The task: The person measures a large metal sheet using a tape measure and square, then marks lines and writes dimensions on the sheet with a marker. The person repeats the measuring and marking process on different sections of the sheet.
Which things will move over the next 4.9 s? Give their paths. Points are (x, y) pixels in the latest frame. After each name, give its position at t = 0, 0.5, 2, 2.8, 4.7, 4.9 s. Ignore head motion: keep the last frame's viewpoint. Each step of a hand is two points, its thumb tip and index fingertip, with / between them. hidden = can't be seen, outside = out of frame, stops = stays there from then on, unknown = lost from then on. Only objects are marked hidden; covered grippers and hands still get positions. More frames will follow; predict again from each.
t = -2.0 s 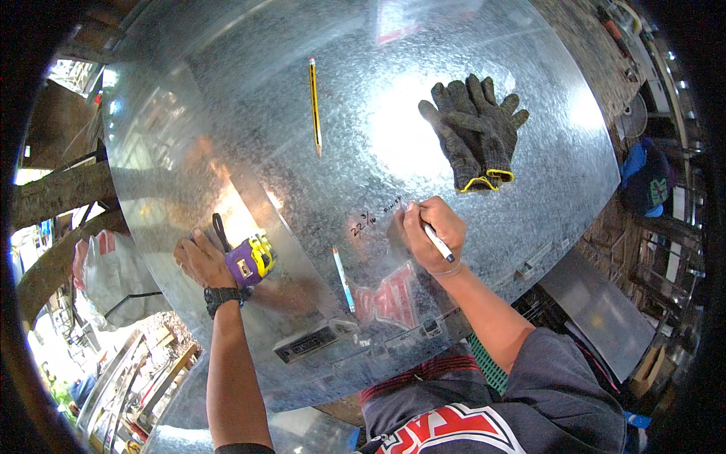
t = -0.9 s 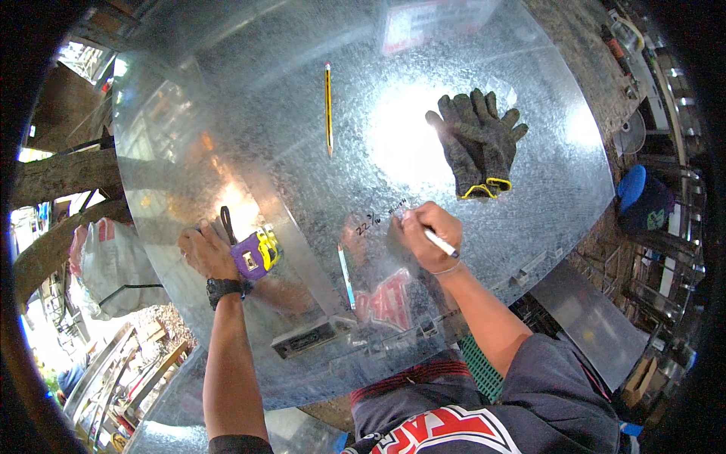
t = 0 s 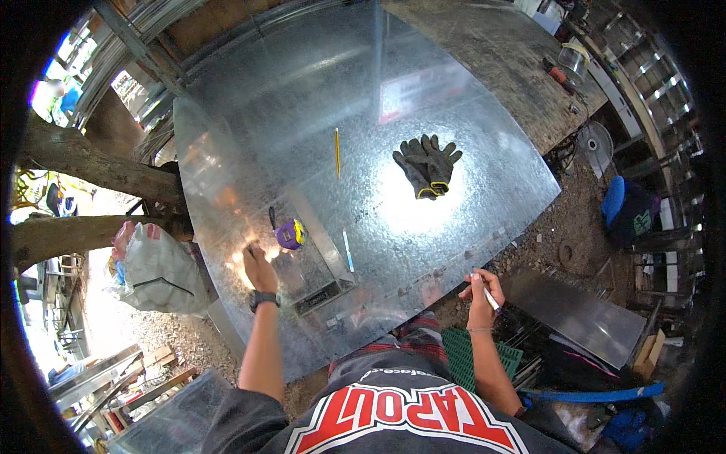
white marker with black cap: (489, 296) (472, 303) (461, 321) (347, 289) (277, 281) (276, 276)
left hand: (256, 246)/(256, 245) (425, 321)/(419, 316) (440, 336)/(437, 323) (356, 286)/(352, 283) (281, 295)/(270, 294) (277, 291)/(268, 289)
right hand: (476, 275)/(474, 271) (458, 297)/(453, 302) (455, 308)/(425, 303) (406, 294)/(400, 277) (406, 262)/(404, 240) (406, 256)/(403, 233)

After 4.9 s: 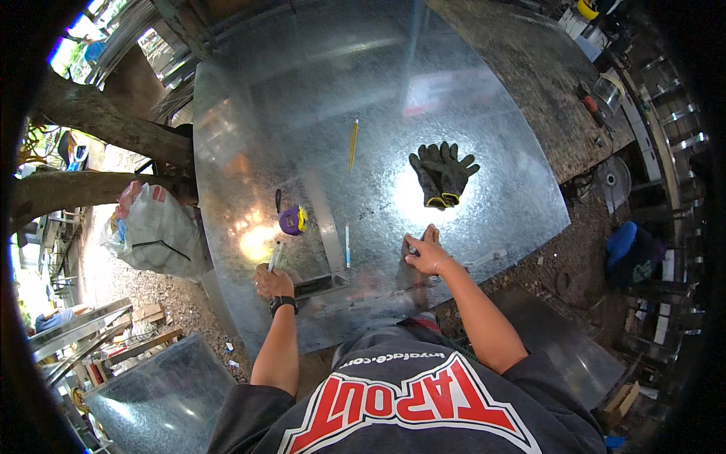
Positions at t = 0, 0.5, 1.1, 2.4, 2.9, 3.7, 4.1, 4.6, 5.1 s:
white marker with black cap: (275, 257) (262, 236) stops
left hand: (273, 270)/(265, 267) (262, 250)/(257, 240) stops
right hand: (405, 259)/(407, 236) (399, 247)/(409, 228) (382, 220)/(393, 202) (382, 222)/(391, 211) (383, 221)/(390, 210) (382, 226)/(388, 212) stops

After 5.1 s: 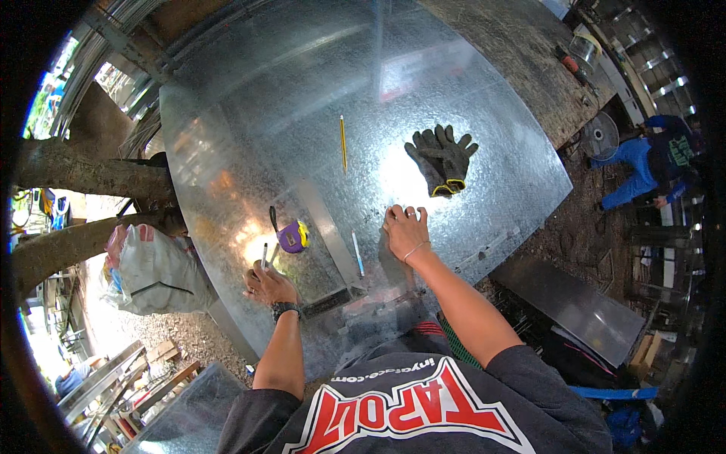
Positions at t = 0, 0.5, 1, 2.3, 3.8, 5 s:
white marker with black cap: (264, 257) (265, 252) (265, 252) (265, 254) (530, 331) outside
left hand: (267, 270)/(258, 262) (269, 270)/(259, 260) (269, 269)/(259, 260) (268, 270)/(259, 261) (550, 326)/(544, 325) unknown
right hand: (389, 224)/(391, 211) (388, 220)/(389, 207) (387, 221)/(390, 207) (386, 224)/(386, 210) (564, 371)/(560, 369) unknown

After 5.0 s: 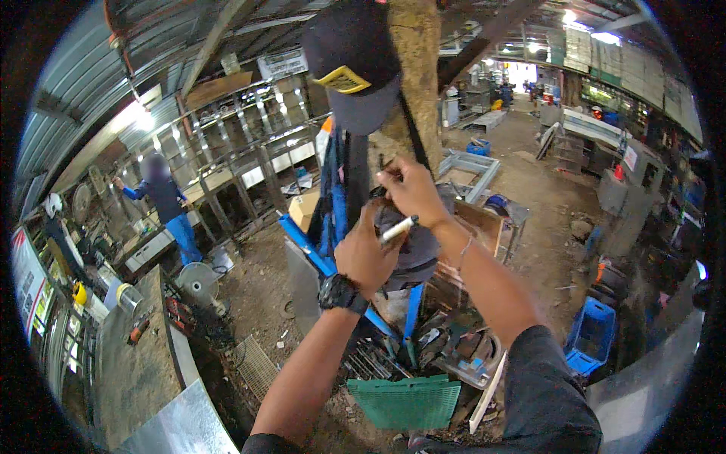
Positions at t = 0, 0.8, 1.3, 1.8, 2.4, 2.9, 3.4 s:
white marker with black cap: (398, 229) (400, 259) (404, 270) (416, 253) (396, 239) (299, 396) outside
gray shoulder bag: (411, 241) (398, 234) (400, 236) (413, 233) (407, 237) stops
phone in brown case: hidden hidden hidden hidden (410, 185) (267, 358) outside
left hand: (395, 231)/(374, 209) (378, 263)/(391, 232) (381, 271)/(391, 243) (387, 256)/(398, 230) (376, 251)/(376, 216) (316, 379)/(248, 352) outside
right hand: (377, 177)/(385, 176) (410, 213)/(405, 207) (412, 214)/(407, 203) (431, 224)/(424, 222) (414, 160)/(413, 151) (263, 345)/(258, 319) outside/(191, 448)

